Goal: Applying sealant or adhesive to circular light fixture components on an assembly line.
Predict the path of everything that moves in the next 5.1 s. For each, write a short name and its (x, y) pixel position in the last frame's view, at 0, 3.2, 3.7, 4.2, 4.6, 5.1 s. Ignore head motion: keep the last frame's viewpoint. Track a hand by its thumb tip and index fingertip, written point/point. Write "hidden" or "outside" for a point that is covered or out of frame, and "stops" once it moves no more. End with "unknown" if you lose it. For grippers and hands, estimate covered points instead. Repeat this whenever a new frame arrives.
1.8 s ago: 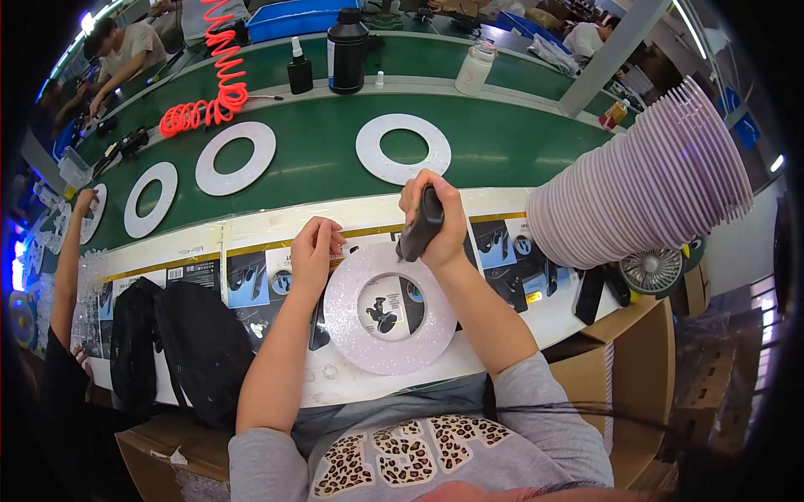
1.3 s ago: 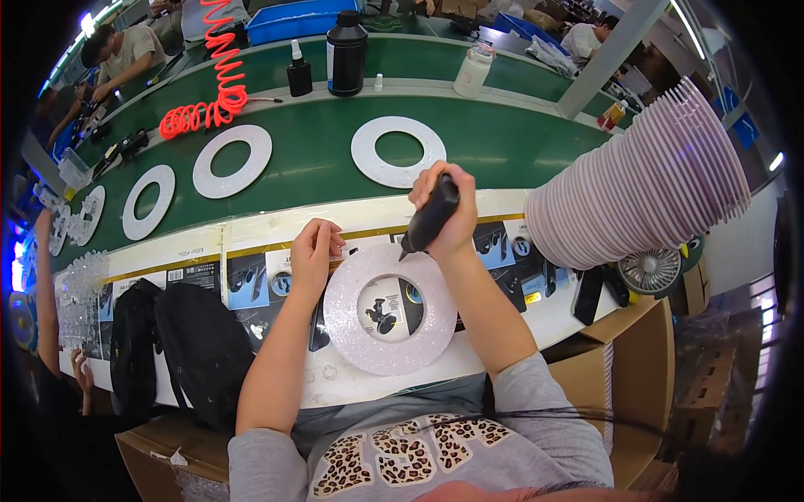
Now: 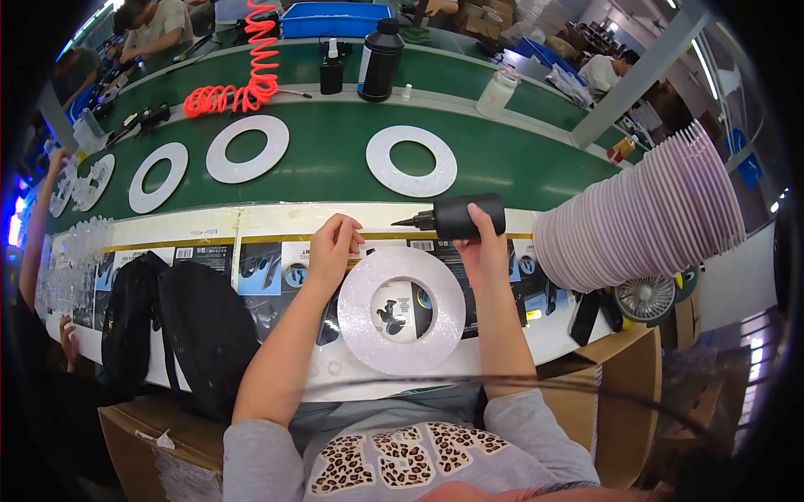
black glue bottle with nozzle: (462, 217) (430, 255) (426, 256) (428, 256) (439, 255) (437, 253)
right hand: (476, 202)/(473, 200) (429, 246)/(431, 230) (423, 249)/(421, 236) (426, 249)/(422, 237) (435, 245)/(444, 239) (437, 242)/(444, 240)

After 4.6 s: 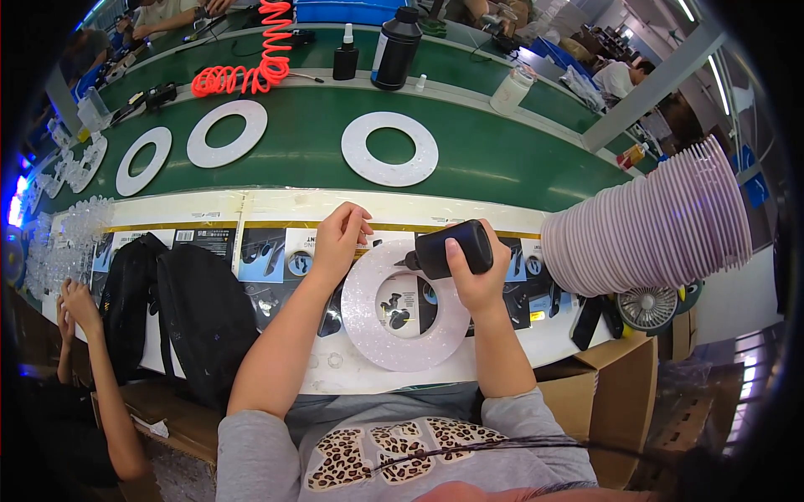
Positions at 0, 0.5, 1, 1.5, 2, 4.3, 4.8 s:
black glue bottle with nozzle: (448, 251) (447, 250) (455, 244) (463, 238) (485, 212) (423, 277) (399, 281)

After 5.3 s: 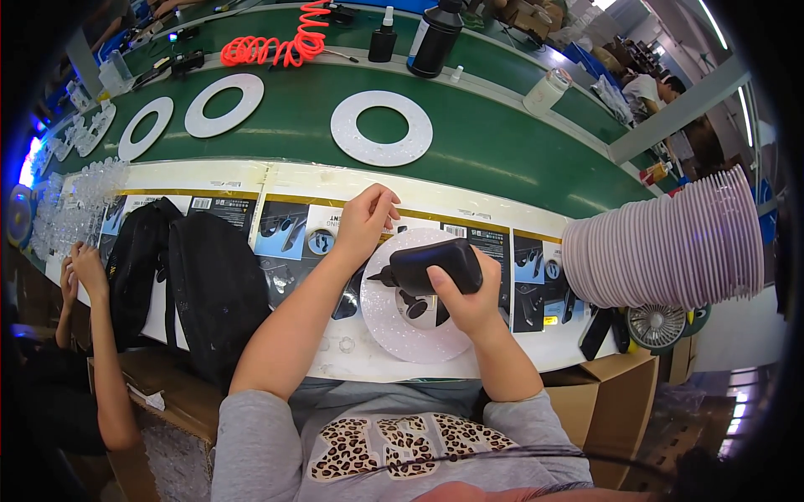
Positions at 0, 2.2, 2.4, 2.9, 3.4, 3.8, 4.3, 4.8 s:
black glue bottle with nozzle: (430, 269) (438, 276) (440, 276) (471, 246) (526, 207) (546, 205) (566, 220) (514, 231)
white plastic ring: (422, 294) (422, 294) (422, 294) (422, 294) (417, 292) (434, 230) (492, 138) (492, 138)
left hand: (390, 194)/(396, 204) (390, 193)/(396, 205) (390, 194)/(396, 205) (372, 182)/(382, 192) (412, 364)/(439, 323) (426, 301)/(458, 269) (474, 193)/(502, 163) (345, 185)/(349, 179)
right hand: (430, 270)/(434, 259) (433, 275)/(440, 272) (433, 272)/(441, 270) (481, 231)/(473, 228) (554, 200)/(529, 204) (573, 206)/(550, 203) (592, 220)/(573, 217) (535, 219)/(522, 216)

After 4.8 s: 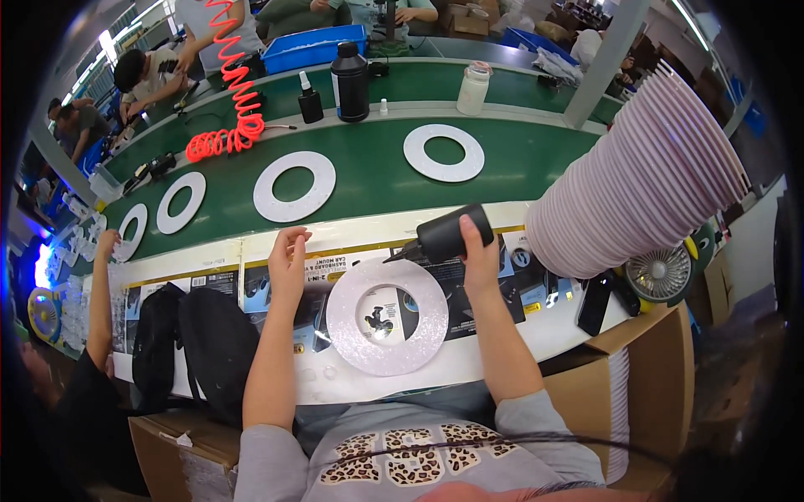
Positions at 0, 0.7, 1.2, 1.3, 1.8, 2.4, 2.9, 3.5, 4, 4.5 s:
black glue bottle with nozzle: (450, 235) (448, 243) (447, 242) (446, 241) (446, 251) (440, 253) (443, 250) (463, 240) (463, 240) (456, 249)
left hand: (301, 240)/(305, 234) (320, 245)/(322, 240) stops
right hand: (463, 218)/(456, 219) (450, 232)/(452, 240) (447, 232)/(450, 241) (449, 232)/(451, 240) (451, 238)/(453, 250) (441, 241)/(443, 250) (445, 239)/(447, 249) (465, 227)/(468, 243) (464, 227)/(466, 242) (457, 236)/(459, 250)

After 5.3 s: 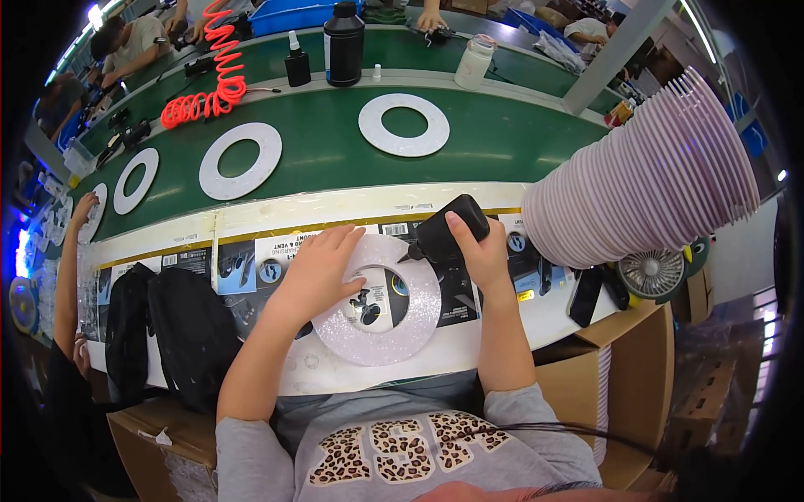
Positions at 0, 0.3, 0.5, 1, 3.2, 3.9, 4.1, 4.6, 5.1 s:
black glue bottle with nozzle: (448, 230) (451, 227) (456, 223) (442, 226) (469, 217) (463, 221) (464, 221) (449, 227) (443, 229)
short stack of white plastic rings: (376, 299) (374, 298) (367, 291) (351, 278) stops
left hand: (359, 280)/(360, 233) (362, 273)/(362, 232) (349, 264)/(343, 225) (332, 237)/(316, 214) unknown
right hand: (450, 216)/(448, 228) (452, 215)/(453, 226) (459, 210)/(457, 224) (447, 212)/(445, 228) (477, 202)/(471, 217) (468, 205)/(466, 225) (469, 204)/(465, 222) (457, 213)/(452, 226) (445, 218)/(442, 228)

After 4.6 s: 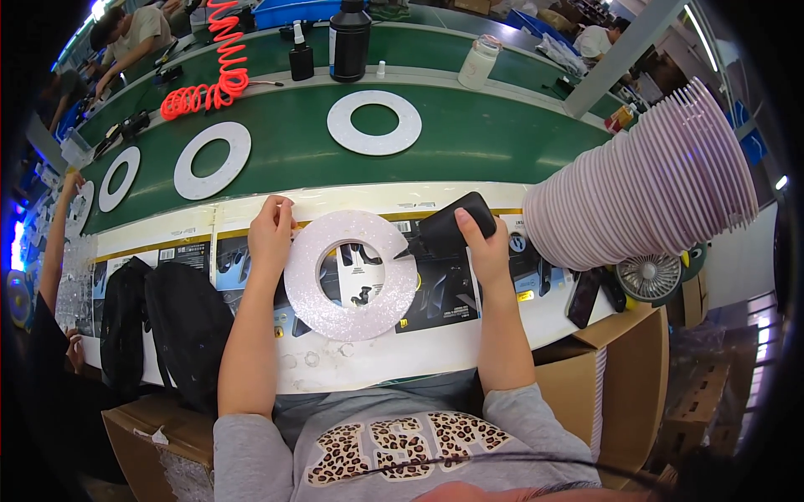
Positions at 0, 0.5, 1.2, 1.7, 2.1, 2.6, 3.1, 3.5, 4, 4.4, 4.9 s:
black glue bottle with nozzle: (452, 226) (446, 228) (446, 210) (451, 213) (435, 234) (431, 234) (432, 232) (445, 229) (444, 233) (443, 233) (432, 230)
short stack of white plastic rings: (350, 275) (350, 275) (350, 275) (346, 266) stops
left hand: (287, 202)/(290, 208) (285, 203)/(288, 208) (310, 217)/(300, 190) (319, 242)/(308, 203) (315, 226)/(299, 201) (315, 221)/(301, 202) (316, 220)/(302, 203) (314, 221)/(301, 204) (315, 221)/(302, 203) (312, 221)/(300, 202) (305, 220)/(296, 203)
right hand: (461, 212)/(456, 225) (449, 217)/(445, 227) (464, 189)/(451, 197) (474, 194)/(460, 193) (438, 223)/(433, 232) (433, 222)/(428, 231) (434, 219)/(430, 231) (456, 210)/(448, 223) (448, 216)/(442, 228) (444, 216)/(439, 225) (430, 214)/(429, 219)

